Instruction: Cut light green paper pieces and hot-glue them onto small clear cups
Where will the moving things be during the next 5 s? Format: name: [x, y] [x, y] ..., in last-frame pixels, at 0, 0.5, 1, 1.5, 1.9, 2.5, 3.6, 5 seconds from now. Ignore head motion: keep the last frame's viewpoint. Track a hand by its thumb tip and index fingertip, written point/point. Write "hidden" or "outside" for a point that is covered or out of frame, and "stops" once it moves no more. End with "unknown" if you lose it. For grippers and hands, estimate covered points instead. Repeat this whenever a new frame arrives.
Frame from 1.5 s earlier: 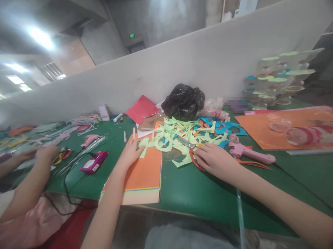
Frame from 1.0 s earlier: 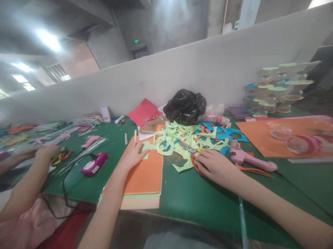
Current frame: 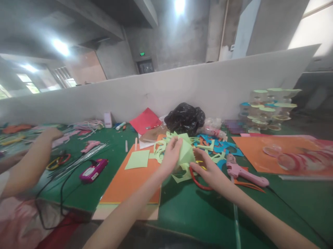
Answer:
light green paper square: [185, 150] [191, 157] [191, 153] [197, 148] [197, 152] [200, 160] [203, 160] [204, 159]
left hand: [182, 138]/[181, 142] [183, 140]/[194, 147] [186, 143]/[185, 143] [195, 150]/[195, 146] [192, 152]/[197, 155] [198, 152]/[200, 159] [200, 158]/[196, 164] [201, 159]/[193, 163]
right hand: [191, 163]/[192, 152] [201, 154]/[201, 152] [207, 160]/[198, 154] [211, 155]/[207, 152] [205, 160]/[203, 159] [204, 155]/[205, 150] [204, 155]/[206, 156] [206, 153]/[207, 155]

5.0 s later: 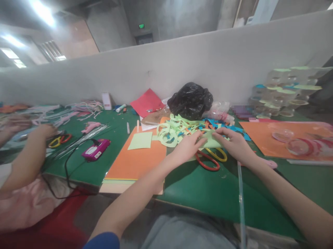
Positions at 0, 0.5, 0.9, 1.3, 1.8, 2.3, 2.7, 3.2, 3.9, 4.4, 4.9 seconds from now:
light green paper square: [211, 140] [211, 138] [211, 137] [212, 136] [207, 120] [220, 126] [219, 127] [218, 125] [208, 133] [206, 137] [206, 138]
left hand: [207, 140]/[199, 144] [206, 137]/[199, 144] [205, 137]/[199, 143] [205, 136]/[201, 142] [196, 126]/[194, 131] [208, 133]/[207, 137] [207, 134]/[206, 138] [206, 132]/[205, 136] [202, 129]/[200, 132] [199, 128]/[202, 129] [200, 129]/[202, 133]
right hand: [213, 134]/[213, 137] [215, 132]/[215, 135] [216, 132]/[215, 134] [217, 131]/[217, 134] [227, 122]/[221, 123] [201, 143]/[201, 145] [203, 140]/[203, 143] [213, 134]/[216, 142] [222, 127]/[222, 134] [218, 129]/[217, 135] [218, 127]/[218, 133]

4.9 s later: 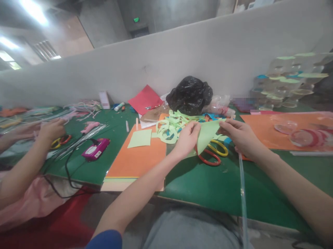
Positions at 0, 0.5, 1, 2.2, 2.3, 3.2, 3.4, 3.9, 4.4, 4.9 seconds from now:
light green paper square: [206, 133] [205, 134] [205, 134] [215, 152] [216, 150] [198, 123] [197, 124] [204, 128] [206, 130] [203, 130]
left hand: [200, 124]/[202, 128] [200, 125]/[201, 130] [199, 125]/[201, 130] [219, 127]/[215, 131] [216, 126]/[215, 129] [198, 117]/[197, 120] [196, 119]/[197, 121] [205, 128]/[207, 131] [207, 134]/[208, 138] [206, 133]/[208, 132]
right hand: [218, 122]/[218, 128] [216, 124]/[216, 128] [218, 122]/[215, 127] [212, 130]/[206, 133] [212, 130]/[206, 133] [212, 130]/[212, 138] [219, 129]/[209, 125] [211, 134]/[207, 134] [208, 133]/[210, 138] [211, 137]/[206, 136]

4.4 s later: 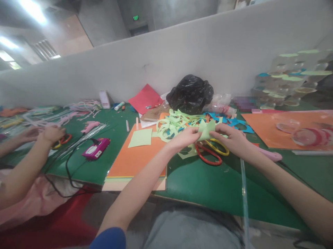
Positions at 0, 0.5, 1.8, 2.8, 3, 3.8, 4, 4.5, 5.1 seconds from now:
light green paper square: [207, 129] [204, 129] [204, 133] [209, 136] [209, 136] [212, 130] [212, 124] [217, 125] [212, 124]
left hand: [208, 134]/[209, 137] [207, 132]/[209, 131] [208, 129]/[207, 129] [210, 132]/[208, 138] [210, 132]/[208, 138] [206, 132]/[203, 137] [206, 130]/[205, 134] [209, 131]/[208, 134] [206, 129]/[205, 132]
right hand: [209, 132]/[211, 137] [212, 136]/[207, 135] [206, 134]/[211, 138] [210, 130]/[212, 132] [210, 130]/[212, 133] [220, 121]/[221, 125] [211, 129]/[212, 129] [206, 135]/[209, 135] [213, 131]/[218, 135]

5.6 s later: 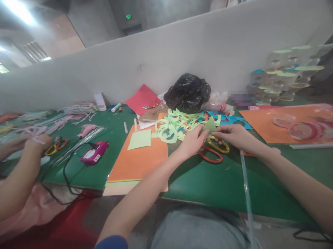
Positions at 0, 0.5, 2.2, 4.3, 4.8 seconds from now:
light green paper square: [210, 126] [212, 126] [183, 104] [197, 111] [198, 111]
scissors with red and yellow handles: [209, 147] [209, 147] [213, 132] hidden [213, 132]
left hand: [208, 131]/[205, 136] [210, 132]/[201, 138] [184, 113]/[184, 116] [202, 118]/[197, 125] [202, 120]/[199, 125]
right hand: [209, 133]/[217, 141] [211, 135]/[223, 143] [207, 144]/[211, 143] unknown

